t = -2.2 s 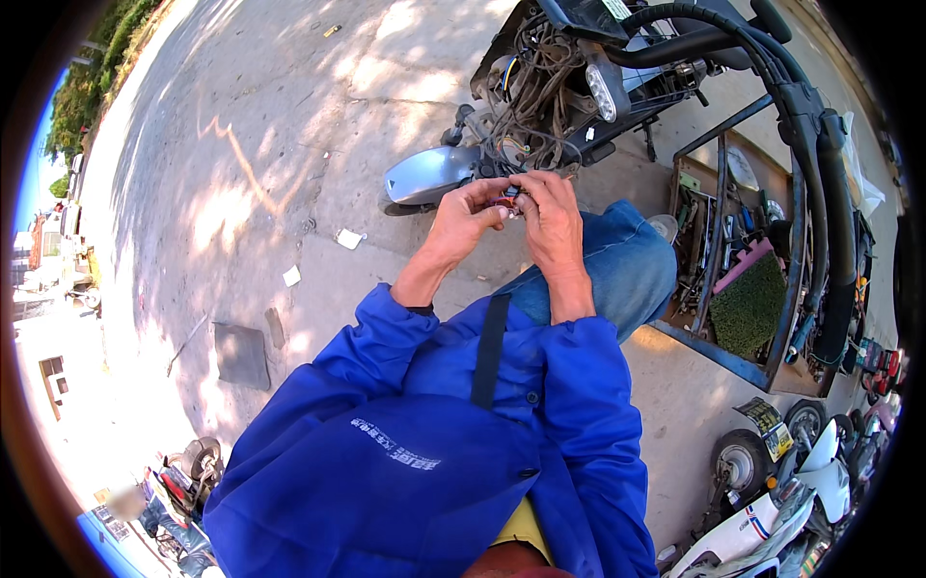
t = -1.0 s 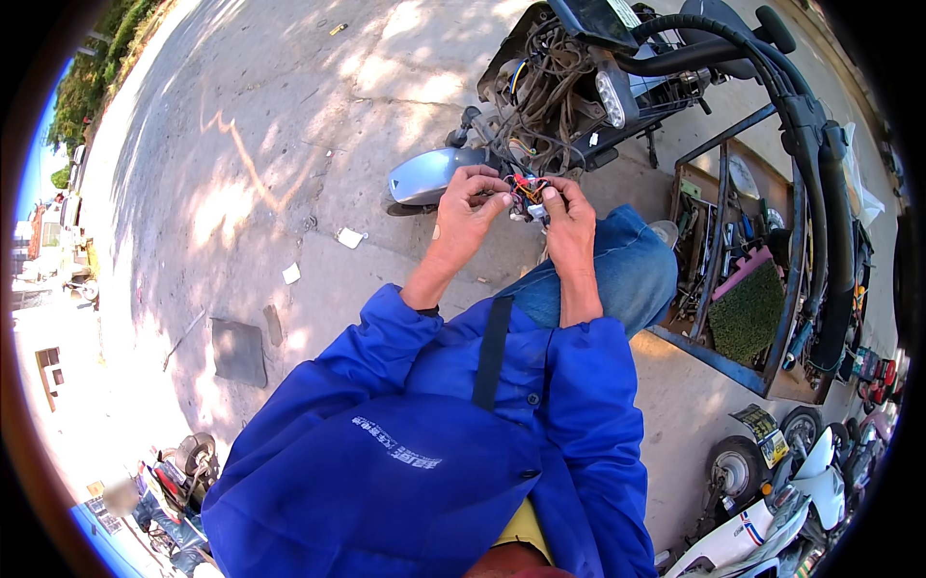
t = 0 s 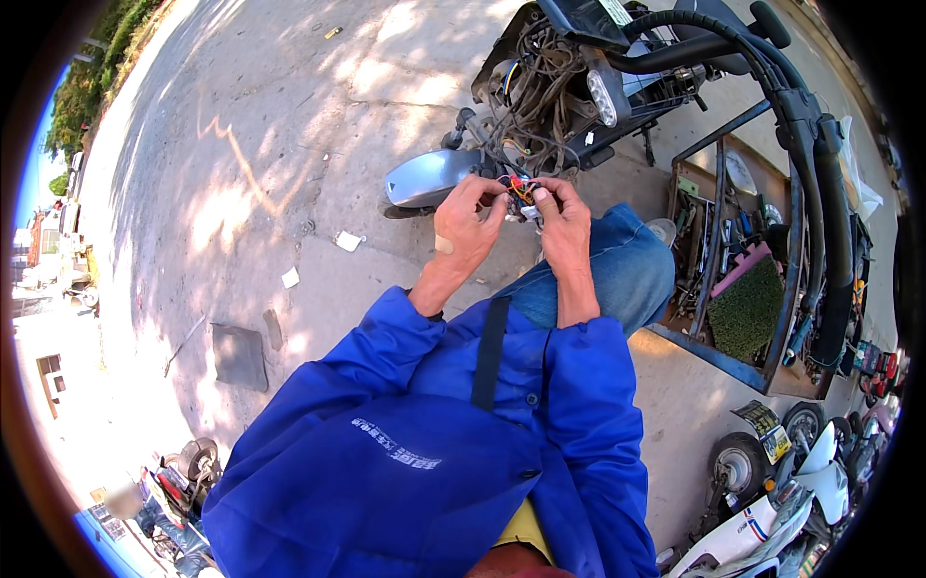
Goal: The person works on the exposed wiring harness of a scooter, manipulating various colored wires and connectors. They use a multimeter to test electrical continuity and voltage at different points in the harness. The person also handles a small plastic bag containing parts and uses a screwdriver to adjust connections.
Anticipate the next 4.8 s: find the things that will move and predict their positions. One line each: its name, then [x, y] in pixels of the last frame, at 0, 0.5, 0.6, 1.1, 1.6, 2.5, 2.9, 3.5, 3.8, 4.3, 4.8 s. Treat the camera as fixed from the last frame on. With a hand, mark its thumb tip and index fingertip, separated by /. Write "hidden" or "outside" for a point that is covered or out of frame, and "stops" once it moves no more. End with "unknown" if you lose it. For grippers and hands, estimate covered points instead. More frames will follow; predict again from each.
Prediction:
left hand: [503, 198]/[499, 193] [515, 209]/[508, 195] [514, 210]/[506, 197] [504, 205]/[502, 219] [503, 212]/[505, 209] [509, 226]/[505, 217] [509, 224]/[506, 214] [505, 224]/[497, 214] [500, 220]/[495, 214] [501, 221]/[497, 214] [509, 225]/[502, 217]
right hand: [538, 191]/[533, 185] [534, 195]/[531, 186] [530, 202]/[531, 190] [540, 209]/[536, 194] [545, 209]/[539, 205] [537, 205]/[547, 189] stops

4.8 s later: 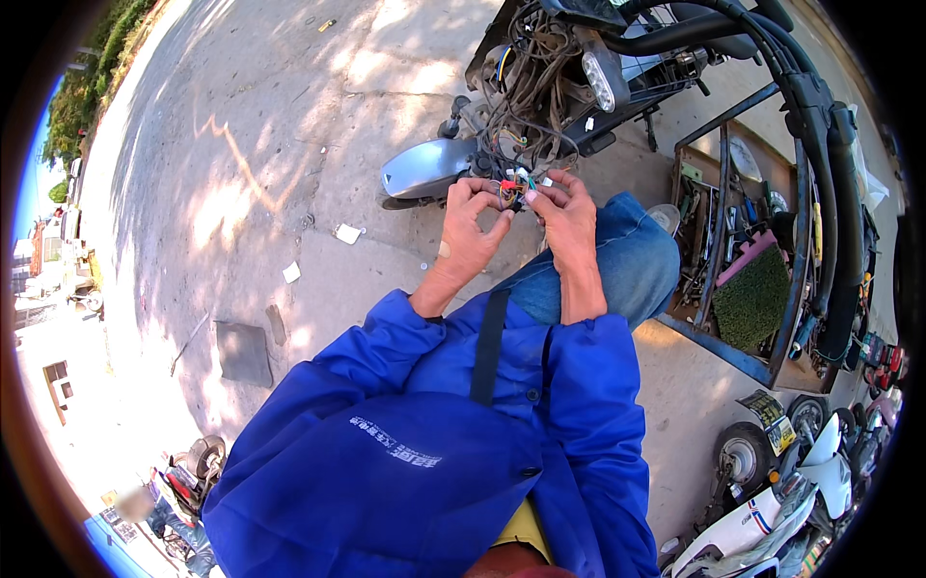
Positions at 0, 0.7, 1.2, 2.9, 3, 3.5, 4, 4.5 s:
left hand: [507, 216]/[500, 207] [508, 218]/[504, 209] [502, 198]/[503, 201] [485, 172]/[491, 169] [484, 173]/[491, 169] [484, 181]/[480, 171] [516, 202]/[515, 180] [503, 176]/[503, 176]
right hand: [532, 194]/[548, 177] [538, 195]/[548, 180] [524, 194]/[539, 171] [547, 177]/[556, 167] [548, 177]/[555, 168] [541, 187]/[543, 173] [532, 187]/[544, 171] [516, 200]/[531, 173]

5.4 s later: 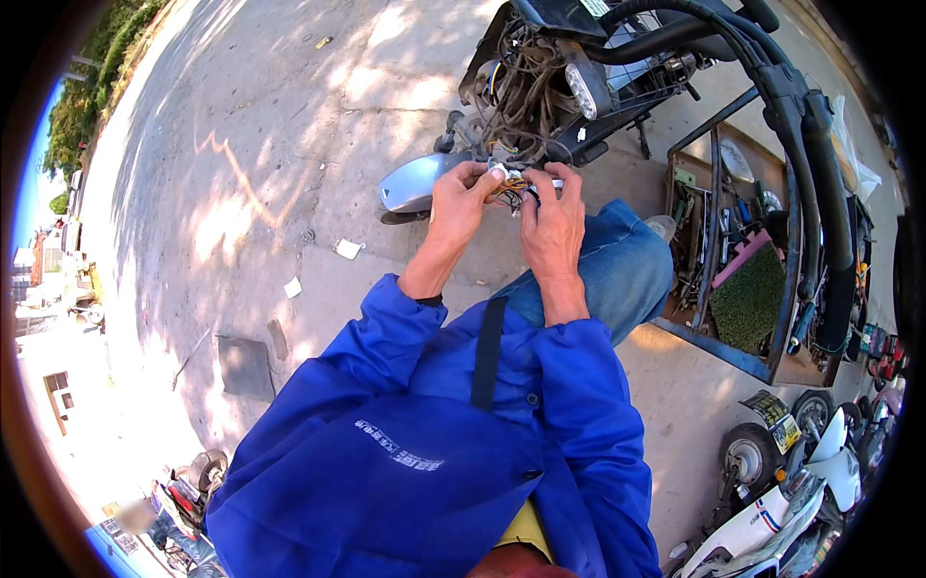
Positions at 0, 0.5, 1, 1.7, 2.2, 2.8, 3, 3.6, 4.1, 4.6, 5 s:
left hand: [499, 172]/[498, 174] [500, 174]/[499, 180] [501, 186]/[500, 183] [503, 202]/[502, 189] [502, 206]/[502, 193] [492, 192]/[502, 191] [493, 192]/[503, 190] [490, 185]/[498, 191] [502, 191]/[503, 192] [501, 191]/[498, 179] [500, 212]/[504, 202]
right hand: [527, 200]/[530, 178] [524, 197]/[527, 188] [524, 198]/[526, 193] [527, 203]/[529, 198] [516, 208]/[520, 197] [512, 210]/[517, 203] [514, 209]/[519, 202] [511, 213]/[518, 202] [519, 211]/[521, 203] [538, 207]/[547, 192] [537, 202]/[547, 188]

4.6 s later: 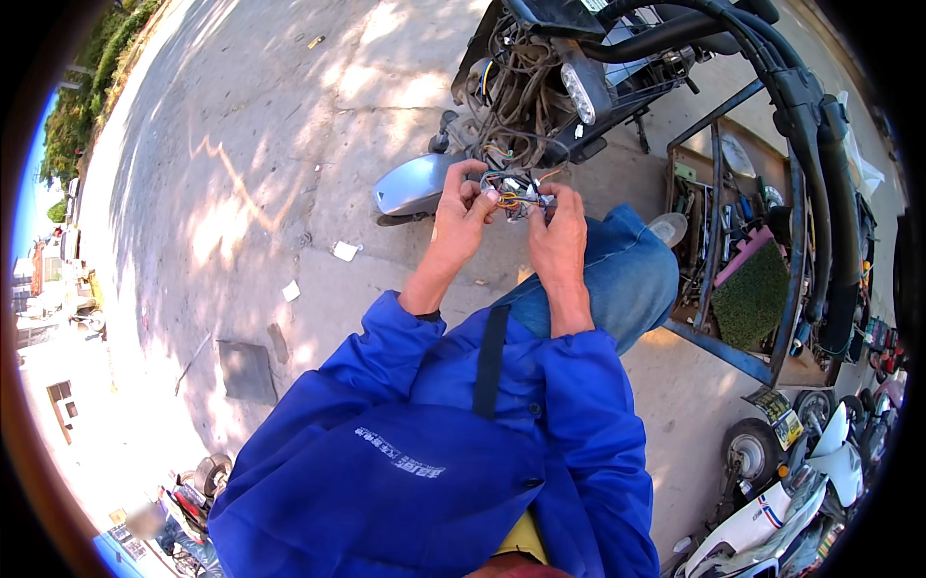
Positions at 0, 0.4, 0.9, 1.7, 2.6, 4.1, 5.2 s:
left hand: [497, 193]/[494, 181] [496, 216]/[501, 205] [493, 217]/[494, 209] [494, 231]/[502, 222] [499, 231]/[502, 221] [499, 193]/[483, 177] [481, 212]/[473, 185]
right hand: [536, 209]/[545, 194] [535, 204]/[544, 190] [532, 210]/[530, 202] [516, 210]/[518, 204] [519, 203]/[520, 205] [520, 203]/[523, 204] [562, 205]/[561, 193]

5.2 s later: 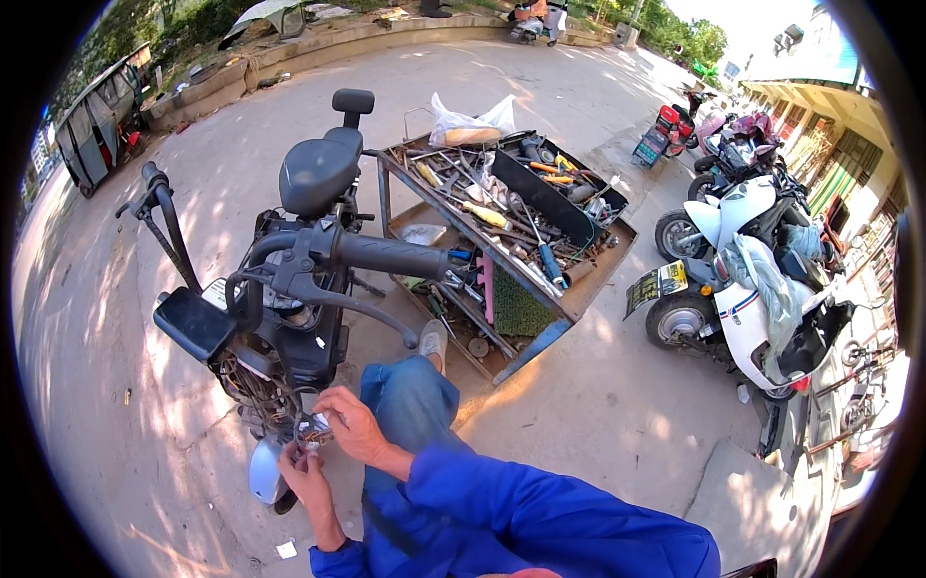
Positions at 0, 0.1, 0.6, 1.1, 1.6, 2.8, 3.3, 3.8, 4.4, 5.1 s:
clear plastic zip bag with multimeter: [470, 127] [470, 127] [470, 127] [465, 124] [472, 122] [472, 397] [432, 415] [423, 405] [409, 399] [405, 367]
left hand: [311, 454]/[292, 443] [309, 455]/[290, 444] [380, 457]/[369, 440] [404, 429]/[399, 413] [403, 434]/[403, 422] [431, 453]/[435, 411] [392, 439]/[418, 428] [386, 436]/[379, 434] [432, 430]/[420, 419] [433, 403]/[431, 390]
right hand: [330, 411]/[321, 406] [338, 415]/[329, 411] [467, 240]/[471, 226] [463, 143]/[466, 112] [459, 142]/[465, 127] [540, 356]/[508, 350] [468, 385]/[442, 379] [470, 376]/[444, 384] [457, 390]/[433, 393] [467, 349]/[472, 303]

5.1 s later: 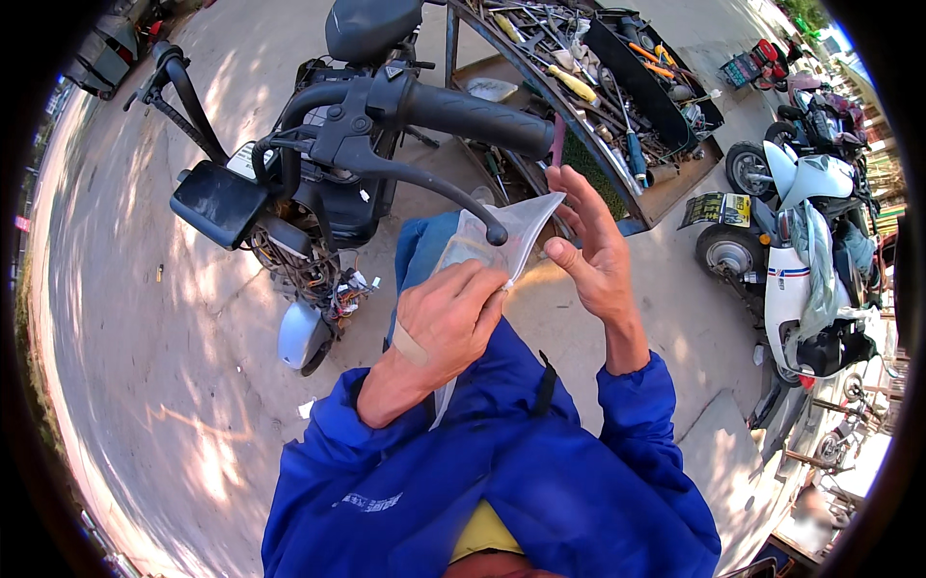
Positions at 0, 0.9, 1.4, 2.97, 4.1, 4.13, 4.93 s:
clear plastic zip bag with multimeter: [482, 260] [531, 295] [504, 300] [513, 315] [512, 368] [509, 367] [502, 335]
left hand: [498, 295]/[500, 282] [413, 361]/[399, 353] [468, 340]/[467, 307] [493, 358]/[516, 339] [491, 358]/[502, 324] [490, 360]/[502, 328] [506, 362]/[512, 322]
right hand: [548, 242]/[562, 188] [649, 230]/[654, 227] [539, 286]/[555, 272] [535, 300]/[553, 282] [447, 368]/[447, 354] [446, 369]/[446, 354] [556, 315]/[525, 300]

